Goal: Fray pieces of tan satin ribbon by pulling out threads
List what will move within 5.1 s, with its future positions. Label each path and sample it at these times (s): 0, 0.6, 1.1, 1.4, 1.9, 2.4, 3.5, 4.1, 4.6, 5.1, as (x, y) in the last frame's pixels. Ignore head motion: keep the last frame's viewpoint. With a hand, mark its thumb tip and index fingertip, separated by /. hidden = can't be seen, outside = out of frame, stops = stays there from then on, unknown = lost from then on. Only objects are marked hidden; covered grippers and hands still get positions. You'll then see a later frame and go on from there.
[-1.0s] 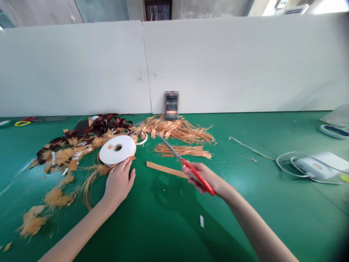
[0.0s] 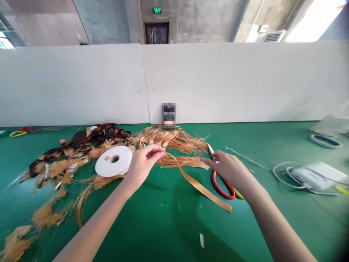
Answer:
cut length of tan satin ribbon: (194, 183) (197, 184) (185, 184) (187, 183) (182, 182) (177, 183) (169, 187) (169, 188) (170, 189) (170, 190)
left hand: (164, 152)/(165, 152) (178, 145)/(177, 149) (173, 147)/(175, 152) (172, 149)/(175, 152) (167, 139)/(167, 144) (170, 139)/(170, 144) (166, 136)/(164, 143) stops
right hand: (203, 159)/(210, 160) (177, 149)/(174, 160) (173, 151)/(171, 156) (173, 151)/(172, 156) (179, 147)/(180, 157) (173, 150)/(172, 159) (171, 154)/(172, 161) (172, 154)/(171, 160) (172, 156)/(171, 163) (172, 157)/(172, 166)

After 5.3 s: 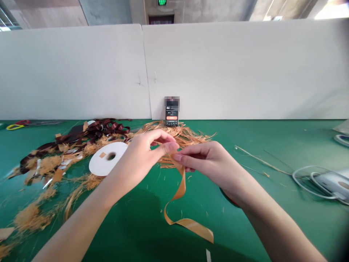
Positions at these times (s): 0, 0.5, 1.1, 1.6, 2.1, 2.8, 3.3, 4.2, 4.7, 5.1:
cut length of tan satin ribbon: (171, 201) (171, 201) (171, 202) (172, 202) (173, 202) (173, 203) (171, 203) (180, 210) (192, 210) (185, 209)
left hand: (177, 141)/(175, 146) (169, 131)/(167, 140) (170, 131)/(169, 141) (170, 135)/(167, 143) (170, 135)/(165, 142) (170, 132)/(167, 143) (165, 135)/(161, 143) (138, 112)/(139, 122) (181, 149)/(175, 134) (177, 145)/(177, 137)
right hand: (173, 156)/(173, 166) (174, 156)/(174, 168) (173, 157)/(175, 169) (174, 157)/(175, 168) (174, 156)/(179, 171) (173, 155)/(176, 168) (173, 155)/(177, 169) (176, 156)/(175, 164) (179, 150)/(179, 160) (180, 147)/(181, 155)

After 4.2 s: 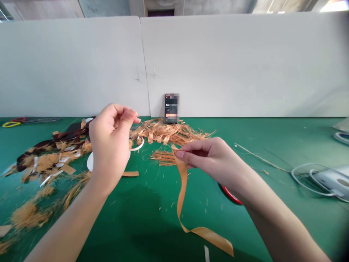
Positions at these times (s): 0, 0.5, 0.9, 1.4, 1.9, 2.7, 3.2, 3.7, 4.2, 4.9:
cut length of tan satin ribbon: (179, 207) (192, 208) (185, 206) (203, 203) (187, 203) (188, 205) (189, 204) (189, 205) (191, 206) (196, 182)
left hand: (136, 107)/(137, 118) (180, 146)/(174, 131) (176, 142)/(176, 134) (178, 142)/(178, 137) (181, 143)/(177, 136) (179, 144)/(177, 138) (165, 136)/(166, 140) (151, 136)/(157, 135) (172, 152)/(169, 142) (177, 149)/(189, 149)
right hand: (175, 153)/(174, 161) (179, 147)/(178, 157) (179, 143)/(181, 152) (184, 139)/(186, 148) (177, 151)/(177, 141) (179, 151)/(178, 142) (181, 154)/(178, 143) (180, 158)/(181, 152) (184, 147)/(186, 162) (197, 135)/(197, 150)

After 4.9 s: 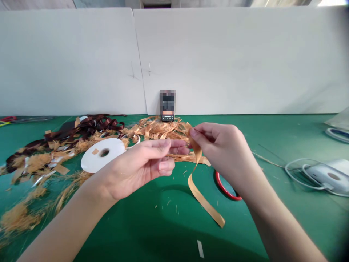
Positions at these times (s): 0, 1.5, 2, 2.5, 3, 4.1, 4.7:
cut length of tan satin ribbon: (191, 180) (184, 199) (162, 181) (166, 185) (159, 185) (154, 194) (149, 191)
left hand: (171, 146)/(183, 146) (168, 168)/(175, 159) (145, 165)/(157, 155) (160, 170)/(168, 166) (153, 165)/(162, 162) (159, 172)/(167, 168) (150, 165)/(159, 161)
right hand: (192, 132)/(192, 147) (173, 157)/(168, 165) (174, 179)/(175, 189) (193, 159)/(187, 143) (177, 177)/(178, 197) (206, 151)/(188, 148) (188, 160)/(166, 178)

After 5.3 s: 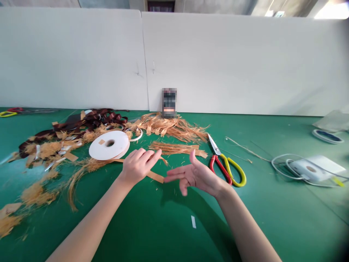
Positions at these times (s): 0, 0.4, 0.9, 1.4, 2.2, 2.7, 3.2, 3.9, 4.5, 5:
cut length of tan satin ribbon: (152, 174) (153, 175) (156, 177) (155, 176) (153, 175) (154, 176) (155, 176) (166, 161) stops
left hand: (155, 155)/(161, 151) (158, 158)/(163, 155) (160, 162)/(166, 158) (158, 160)/(165, 157) (157, 158)/(162, 155) (158, 160)/(163, 157) (157, 159)/(163, 155) (158, 160)/(164, 157) stops
right hand: (189, 150)/(164, 175) (212, 141)/(191, 154) (204, 142)/(176, 144) (194, 145)/(168, 151) (205, 142)/(178, 143) (192, 147)/(170, 153) (186, 152)/(162, 181) (192, 147)/(166, 159) (190, 147)/(165, 159) (190, 150)/(165, 182)

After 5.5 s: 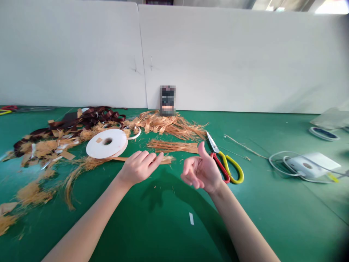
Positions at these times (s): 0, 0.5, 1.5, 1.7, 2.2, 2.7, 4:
cut length of tan satin ribbon: (166, 159) (165, 160) (163, 160) (161, 160) (157, 150) (152, 161) (132, 144)
left hand: (156, 158)/(164, 154) (157, 157)/(164, 154) (161, 152)/(167, 148) (164, 149)/(169, 146) (162, 143)/(168, 138) (159, 140)/(166, 134) (156, 143)/(165, 134)
right hand: (200, 143)/(185, 174) (211, 141)/(190, 139) (188, 147)/(169, 170) (197, 137)/(180, 138) (198, 124)/(173, 131) (197, 124)/(165, 143) (191, 125)/(163, 155)

